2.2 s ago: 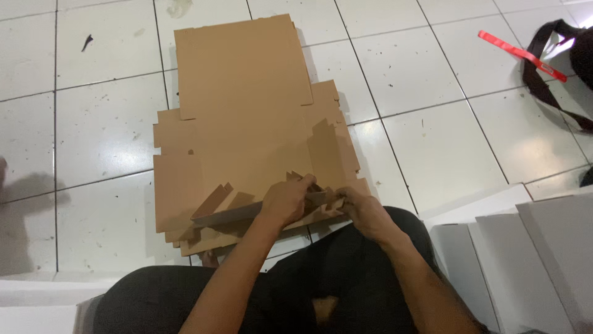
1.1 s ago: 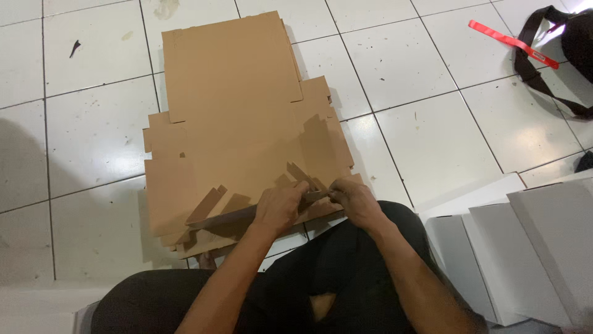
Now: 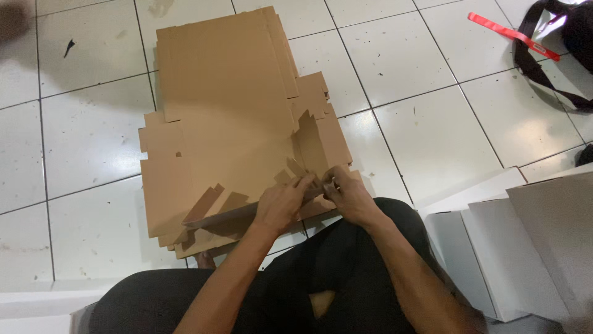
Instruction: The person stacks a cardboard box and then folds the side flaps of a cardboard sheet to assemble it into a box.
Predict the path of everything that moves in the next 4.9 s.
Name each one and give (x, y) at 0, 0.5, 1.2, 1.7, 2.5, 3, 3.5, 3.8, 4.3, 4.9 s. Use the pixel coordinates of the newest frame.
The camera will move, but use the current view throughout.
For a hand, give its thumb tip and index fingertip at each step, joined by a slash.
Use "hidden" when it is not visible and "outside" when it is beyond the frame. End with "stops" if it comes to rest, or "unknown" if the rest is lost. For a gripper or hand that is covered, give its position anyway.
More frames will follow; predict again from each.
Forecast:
left hand: (293, 210)/(312, 176) (295, 202)/(309, 176) (307, 196)/(318, 173) (313, 198)/(317, 164) (251, 201)/(239, 180) (188, 220)/(186, 196) (213, 234)/(211, 226) (201, 224)/(202, 221) (195, 219)/(195, 224) (200, 222)/(208, 220)
right hand: (324, 187)/(323, 184) (327, 188)/(323, 188) (330, 191)/(322, 185) (323, 194)/(324, 172) (322, 177)/(327, 189) (338, 170)/(344, 183) (346, 186)/(349, 179) (343, 177)/(350, 173) stops

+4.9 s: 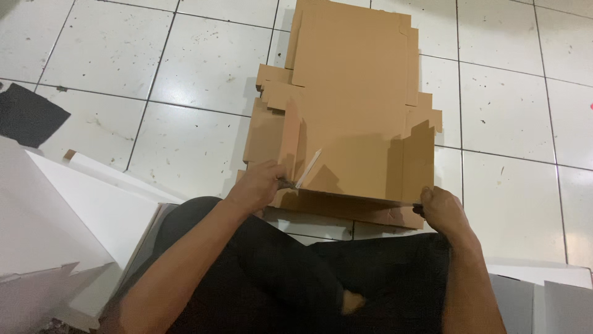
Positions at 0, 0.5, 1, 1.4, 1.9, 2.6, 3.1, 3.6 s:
left hand: (279, 178)/(286, 180) (283, 180)/(287, 182) (288, 185)/(288, 191) (291, 189)/(292, 192) (291, 193)/(296, 191) (300, 192)/(301, 189) (301, 186)/(301, 172) (298, 189)/(302, 184)
right hand: (420, 198)/(426, 202) (372, 196)/(381, 176) (350, 199)/(342, 198) (345, 196)/(340, 195) (324, 195)/(322, 194) (313, 188)/(309, 181) (312, 185)/(305, 176) (312, 185)/(303, 176)

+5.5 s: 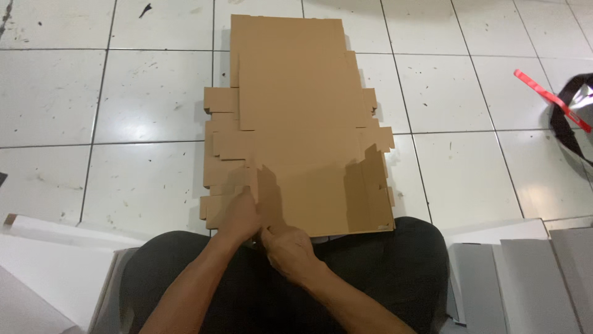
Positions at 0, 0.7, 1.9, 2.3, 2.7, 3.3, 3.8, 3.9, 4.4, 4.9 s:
brown die-cut cardboard box sheet: (304, 143) (295, 131) (295, 129) (294, 128) (294, 125) (296, 125) (297, 126) (296, 127) (298, 125) (307, 132)
left hand: (264, 203)/(260, 204) (251, 196)/(248, 180) (228, 142)/(218, 146) (224, 131)/(199, 127) (253, 123)/(244, 109) (281, 134)/(266, 113) (255, 129)/(253, 126) (255, 130)/(254, 127) (257, 133)/(259, 112) (263, 161)/(260, 159)
right hand: (278, 232)/(268, 221) (269, 229)/(263, 229) (366, 153)/(363, 162) (366, 153)/(363, 160) (364, 147)/(359, 159) (383, 114)/(368, 129) (372, 118)/(383, 116) (369, 114)/(381, 111) (338, 120)/(340, 116) (359, 153)/(362, 150)

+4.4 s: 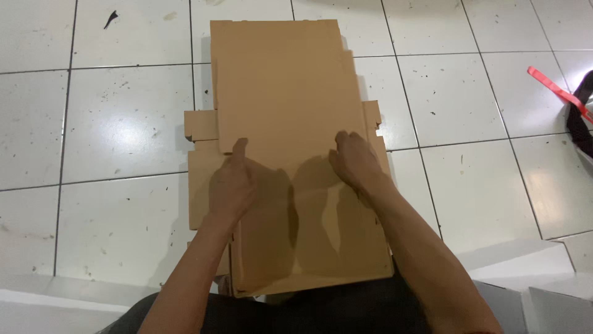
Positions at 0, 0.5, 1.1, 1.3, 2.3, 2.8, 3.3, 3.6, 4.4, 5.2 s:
brown die-cut cardboard box sheet: (293, 160) (304, 175) (308, 190) (307, 195) (307, 206) (309, 205) (306, 202) (300, 190) (299, 191) (304, 186)
left hand: (245, 172)/(246, 146) (253, 213)/(250, 209) (243, 231)/(242, 233) (246, 233)/(244, 236) (232, 251)/(233, 233) (240, 251)/(230, 215) (399, 195)/(373, 192) (371, 200)/(352, 191) (365, 193)/(358, 188) (366, 201)/(363, 196)
right hand: (338, 153)/(341, 145) (366, 199)/(368, 192) (377, 211)/(375, 196) (381, 220)/(382, 209) (387, 238)/(387, 239) (379, 238)/(381, 241) (380, 244)/(378, 234) (398, 217)/(397, 214) (391, 201)/(387, 188) (387, 201)/(379, 198)

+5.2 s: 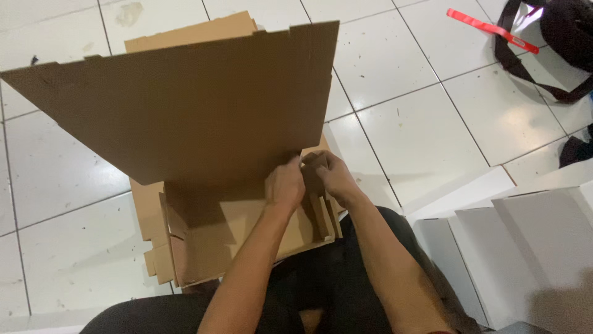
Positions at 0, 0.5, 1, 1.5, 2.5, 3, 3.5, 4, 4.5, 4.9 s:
left hand: (298, 170)/(299, 168) (292, 166)/(293, 171) (292, 168)/(294, 166) (290, 170)/(291, 166) (295, 170)/(298, 167) (300, 174)/(301, 169) (299, 176)/(302, 161) (300, 180)/(299, 161) (308, 189)/(306, 163) (308, 189)/(306, 165)
right hand: (311, 164)/(305, 165) (315, 162)/(308, 159) (314, 161)/(312, 156) (316, 160)/(309, 155) (311, 160)/(306, 162) (315, 152)/(307, 159) (310, 158)/(307, 164) (307, 159)/(306, 167) (316, 153)/(314, 160) (319, 158)/(309, 161)

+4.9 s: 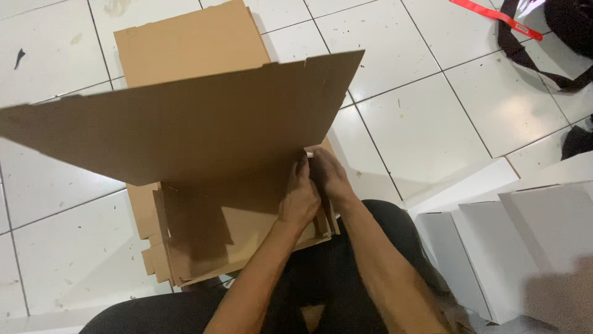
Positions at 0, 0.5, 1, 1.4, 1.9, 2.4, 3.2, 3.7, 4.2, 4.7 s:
brown die-cut cardboard box sheet: (235, 173) (233, 158) (233, 163) (230, 159) (235, 183) (233, 185) (241, 175) (243, 170) (248, 174) (253, 166)
left hand: (307, 183)/(305, 159) (309, 173)/(309, 158) (304, 177)/(302, 163) (303, 171)/(302, 160) (285, 191)/(285, 169) (297, 192)/(293, 167) (192, 236)/(176, 213) (171, 215)/(171, 196) (173, 202)/(176, 190) (158, 190)/(179, 190)
right hand: (318, 152)/(308, 154) (314, 148)/(313, 153) (304, 149)/(299, 147) (299, 175)/(292, 166) (306, 179)/(303, 167) (309, 174)/(302, 170) (306, 166)/(313, 143) (169, 215)/(196, 199) (188, 217)/(203, 219) (214, 214)/(223, 223)

